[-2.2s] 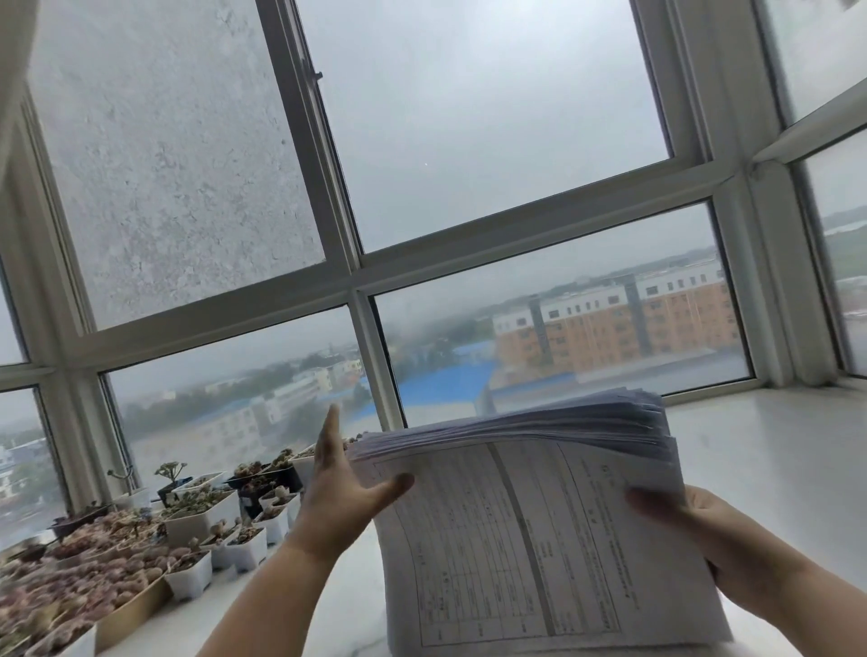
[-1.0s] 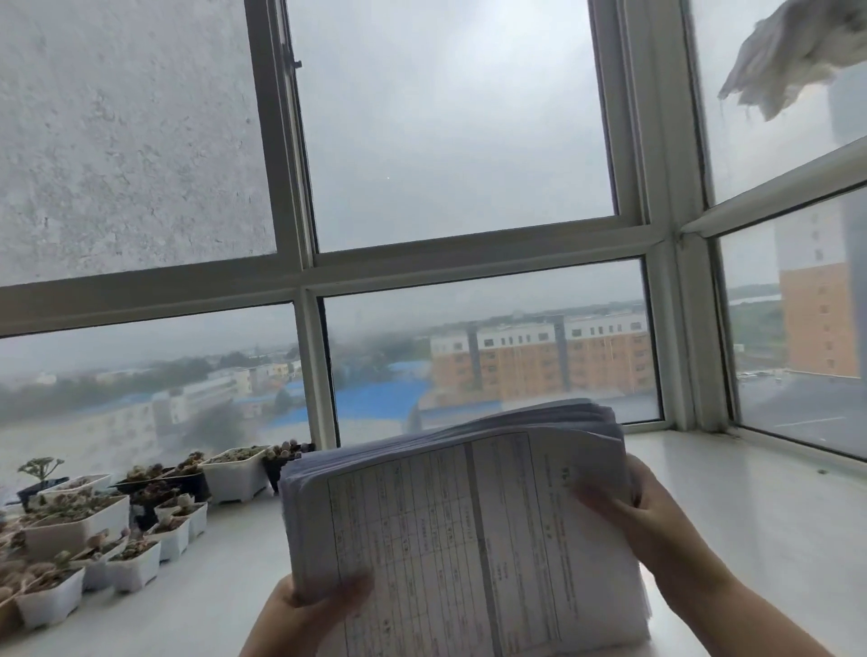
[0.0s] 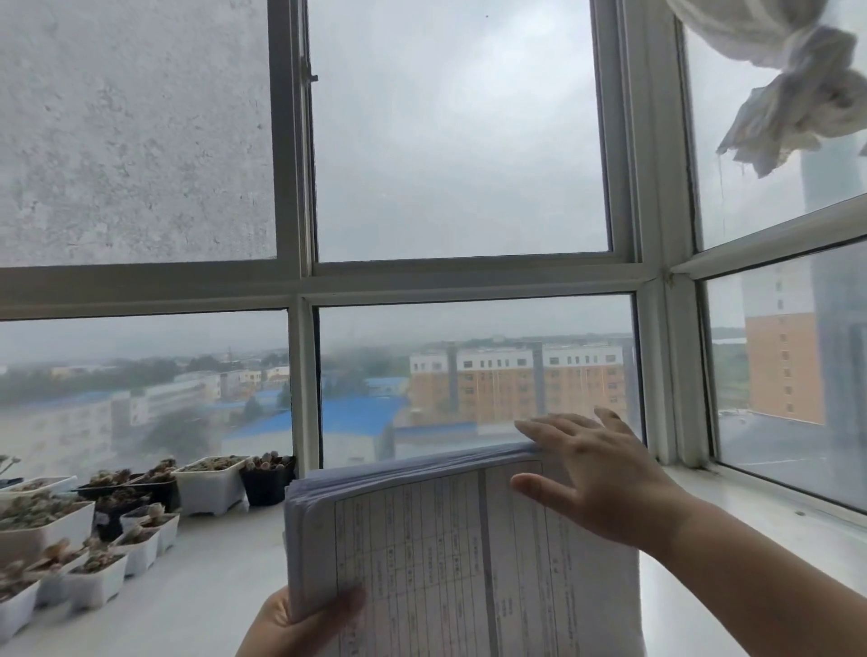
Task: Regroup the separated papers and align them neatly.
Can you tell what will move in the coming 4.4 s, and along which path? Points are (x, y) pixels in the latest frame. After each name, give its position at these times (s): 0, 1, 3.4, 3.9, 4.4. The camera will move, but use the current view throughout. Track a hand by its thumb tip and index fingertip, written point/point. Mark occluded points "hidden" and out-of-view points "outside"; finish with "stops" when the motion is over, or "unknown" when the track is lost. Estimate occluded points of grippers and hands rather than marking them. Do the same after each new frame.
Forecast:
thick stack of printed forms: (461, 555) (446, 541) hidden hidden (473, 579)
left hand: (369, 599)/(370, 569) (352, 555)/(334, 546) unknown
right hand: (513, 483)/(509, 418) (558, 545)/(544, 526) unknown

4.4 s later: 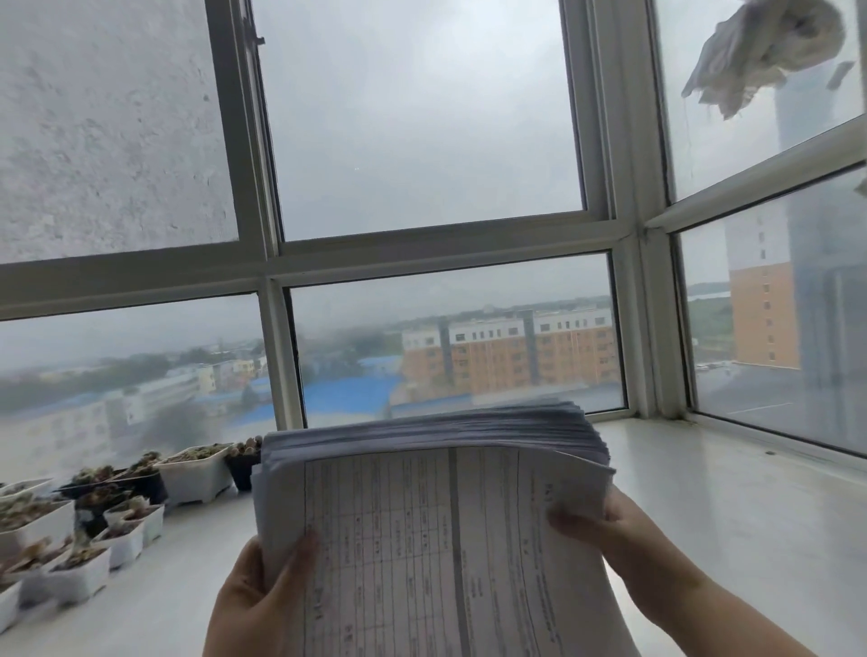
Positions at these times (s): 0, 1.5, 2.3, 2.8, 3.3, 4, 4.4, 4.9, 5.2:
thick stack of printed forms: (440, 542) (437, 540) (408, 549) (450, 533) (451, 508) (421, 522) (432, 548) (449, 541) (439, 542)
left hand: (316, 530)/(311, 531) (276, 539)/(305, 563) (318, 616)/(347, 561) (260, 506)/(346, 522) (370, 622)/(365, 547) (315, 559)/(293, 514) (318, 543)/(308, 561) (325, 559)/(314, 561) (308, 531)/(292, 538)
right hand: (552, 533)/(531, 492) (542, 520)/(529, 531) (606, 447)/(497, 498) (527, 518)/(506, 517) (607, 445)/(564, 446) (542, 541)/(523, 489) (522, 534)/(511, 502) (558, 555)/(531, 516) (546, 560)/(521, 505)

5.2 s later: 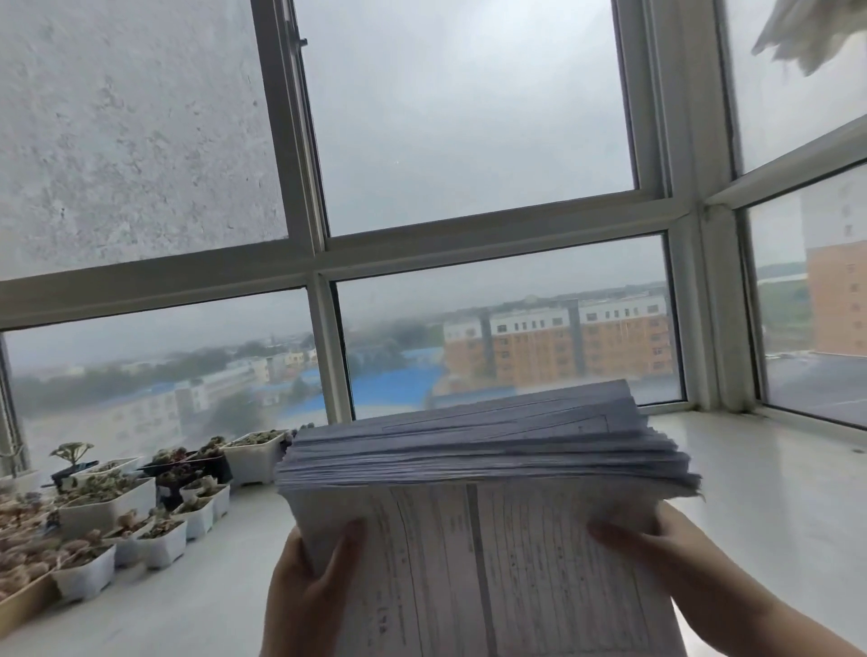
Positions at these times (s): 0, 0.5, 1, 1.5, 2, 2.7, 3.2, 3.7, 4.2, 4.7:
thick stack of printed forms: (488, 528) (489, 537) (474, 523) (475, 543) (506, 540) (508, 538) (513, 533) (507, 537) (502, 528) (501, 535)
left hand: (360, 512)/(346, 518) (357, 509)/(339, 532) (322, 545)/(313, 550) (345, 462)/(315, 419) (540, 412)/(548, 422) (549, 403)/(559, 409) (565, 414)/(570, 417) (564, 424)/(570, 426) (536, 429)/(550, 435) (542, 431)/(514, 429)
right hand: (600, 552)/(571, 496) (617, 563)/(573, 531) (598, 561)/(563, 530) (594, 598)/(547, 551) (591, 540)/(542, 539) (597, 540)/(545, 540) (601, 539)/(544, 536) (601, 538)/(544, 533) (602, 534)/(543, 533) (596, 537)/(542, 536)

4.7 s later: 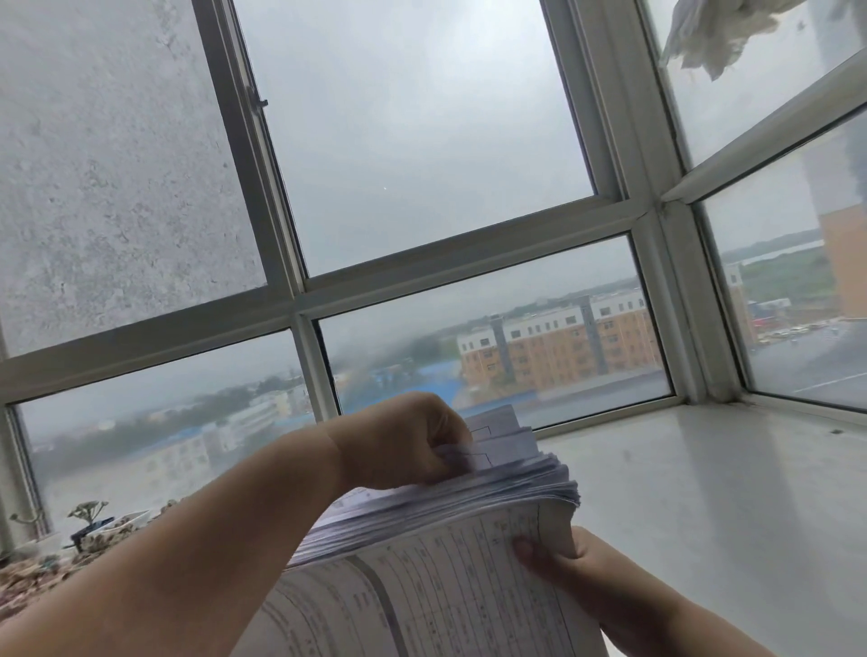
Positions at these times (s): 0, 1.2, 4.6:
thick stack of printed forms: (427, 562) (427, 566) outside
left hand: (465, 457)/(428, 461) (446, 466)/(439, 469) (399, 651)/(405, 638)
right hand: (507, 556)/(484, 557) (509, 565)/(487, 549) (657, 632)/outside

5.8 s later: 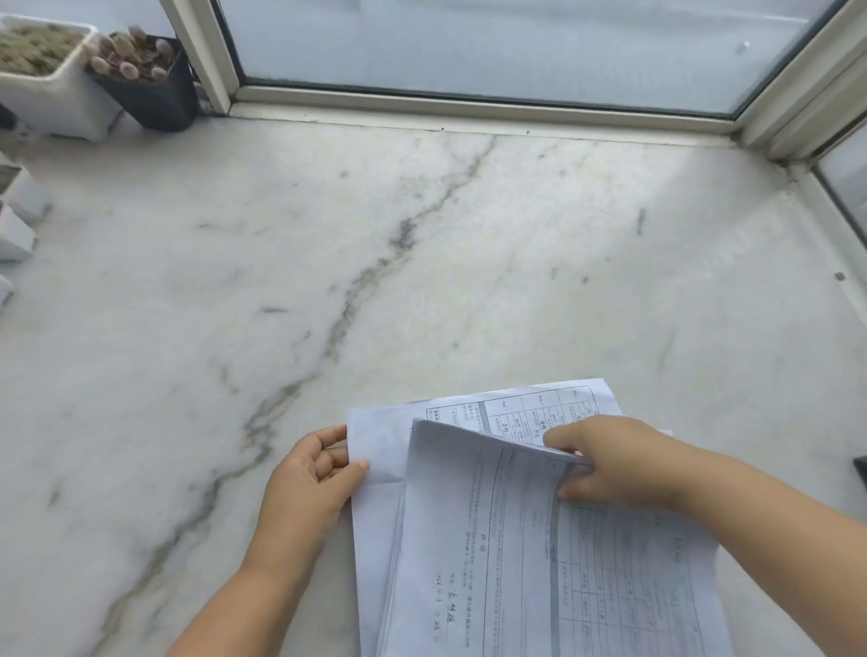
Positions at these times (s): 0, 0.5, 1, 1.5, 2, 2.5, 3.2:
thick stack of printed forms: (555, 562) (563, 565) (572, 568) (580, 570) (569, 552) (541, 568) (553, 353)

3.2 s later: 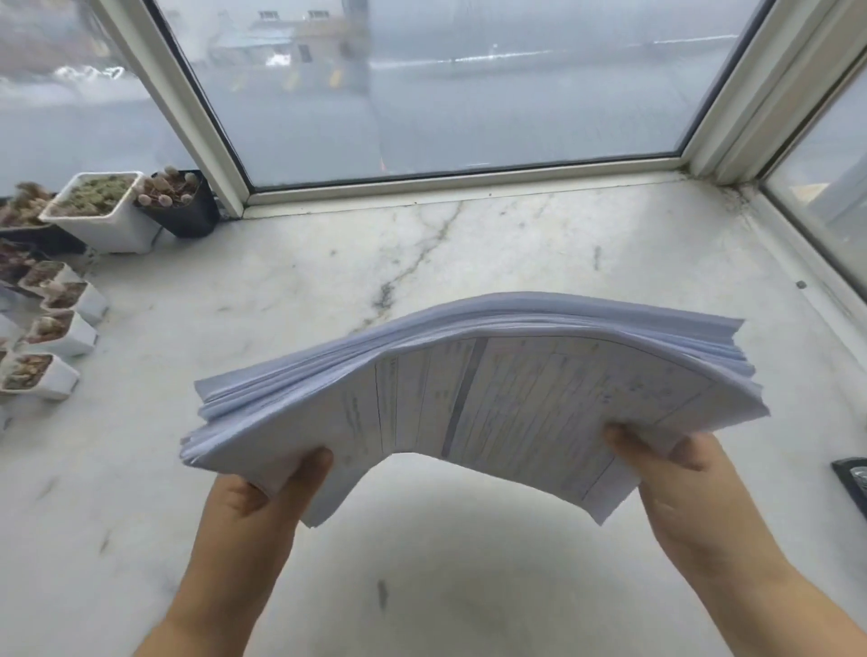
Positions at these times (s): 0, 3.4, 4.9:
thick stack of printed forms: (467, 386) (440, 428) (457, 412)
left hand: (328, 459)/(329, 442) (508, 471)/(461, 365) (337, 405)/(306, 352)
right hand: (607, 430)/(605, 391) (545, 458)/(558, 400) (561, 447)/(569, 403)

